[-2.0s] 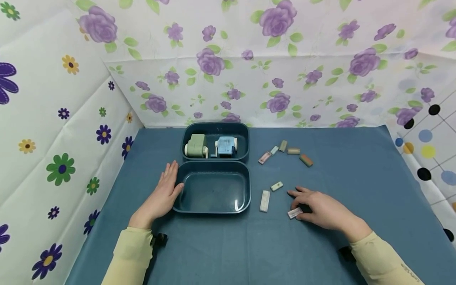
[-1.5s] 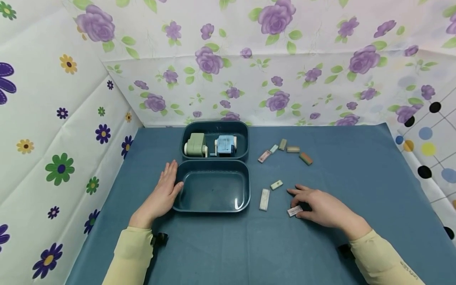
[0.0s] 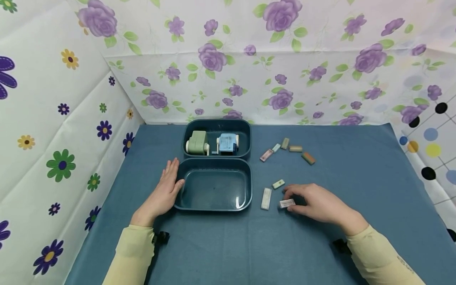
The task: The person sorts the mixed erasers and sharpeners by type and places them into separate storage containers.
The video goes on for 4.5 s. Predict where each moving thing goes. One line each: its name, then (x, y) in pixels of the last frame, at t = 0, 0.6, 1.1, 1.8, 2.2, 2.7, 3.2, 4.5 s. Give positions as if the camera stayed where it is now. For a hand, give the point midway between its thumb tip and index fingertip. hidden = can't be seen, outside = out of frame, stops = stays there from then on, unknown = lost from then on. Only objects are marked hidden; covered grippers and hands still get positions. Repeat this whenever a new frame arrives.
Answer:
small white eraser with pink printed sleeve: (287, 203) (279, 200) (267, 193) (244, 190) (226, 191) (217, 189) (206, 185) (196, 175)
right hand: (281, 204) (274, 200) (262, 194) (241, 190) (224, 190) (215, 188) (203, 186) (191, 173)

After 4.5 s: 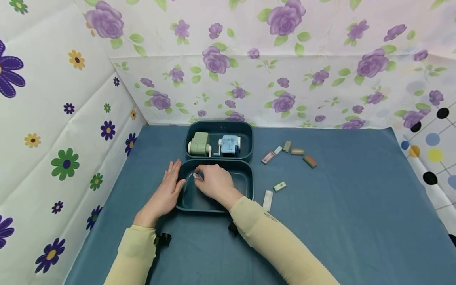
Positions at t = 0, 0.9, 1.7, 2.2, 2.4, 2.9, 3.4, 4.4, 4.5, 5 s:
small white eraser with pink printed sleeve: (198, 177) hidden (191, 180) stops
right hand: (193, 174) (191, 179) (190, 180) (190, 180) (190, 181) (191, 184) (196, 184) (264, 171) (269, 174) (279, 183)

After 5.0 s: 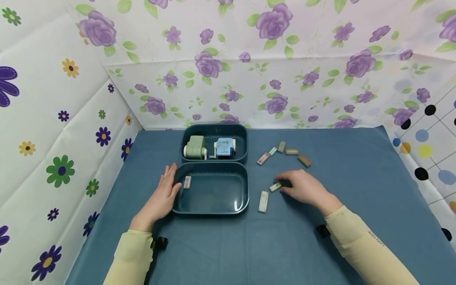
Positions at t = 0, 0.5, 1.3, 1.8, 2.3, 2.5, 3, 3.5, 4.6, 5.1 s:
small pale green eraser: (275, 187) (275, 186) (273, 188) (272, 188) (273, 188) (273, 188) (274, 186) (271, 183) (239, 177) (219, 181)
right hand: (274, 183) (270, 186) (271, 188) (271, 188) (273, 191) (275, 190) (270, 184) (265, 181) (233, 177) (214, 182)

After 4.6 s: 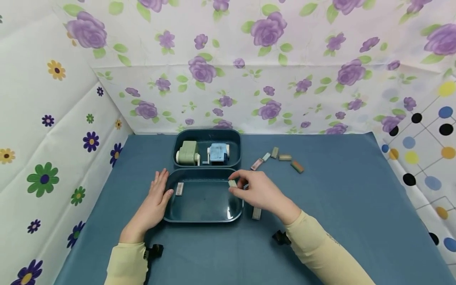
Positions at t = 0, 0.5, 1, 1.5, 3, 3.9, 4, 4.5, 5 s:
small pale green eraser: (233, 184) (213, 187) (198, 186) (189, 185) (186, 189) stops
right hand: (227, 184) (207, 188) (193, 187) (186, 183) (197, 186) (255, 191) (255, 195) (253, 206) (252, 205)

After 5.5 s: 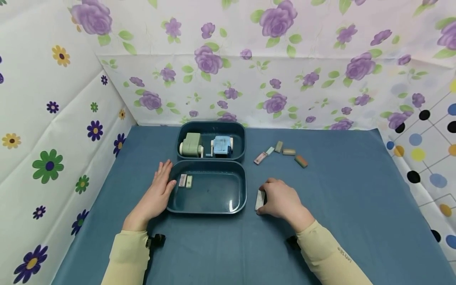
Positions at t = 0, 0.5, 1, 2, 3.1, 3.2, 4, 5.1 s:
large white eraser: (260, 199) (260, 200) (261, 200) (262, 196) (248, 177) (246, 177) (237, 183) (201, 186)
right hand: (256, 200) (256, 200) (256, 200) (256, 195) (243, 175) (242, 176) (233, 181) (197, 186)

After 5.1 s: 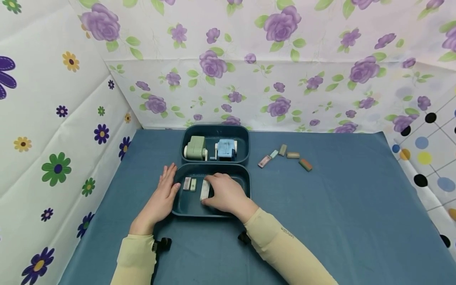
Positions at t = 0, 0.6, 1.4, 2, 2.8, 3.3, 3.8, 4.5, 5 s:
right hand: (201, 188) (198, 185) (198, 184) (198, 183) (209, 180) (260, 167) (293, 171) (309, 168) (303, 164)

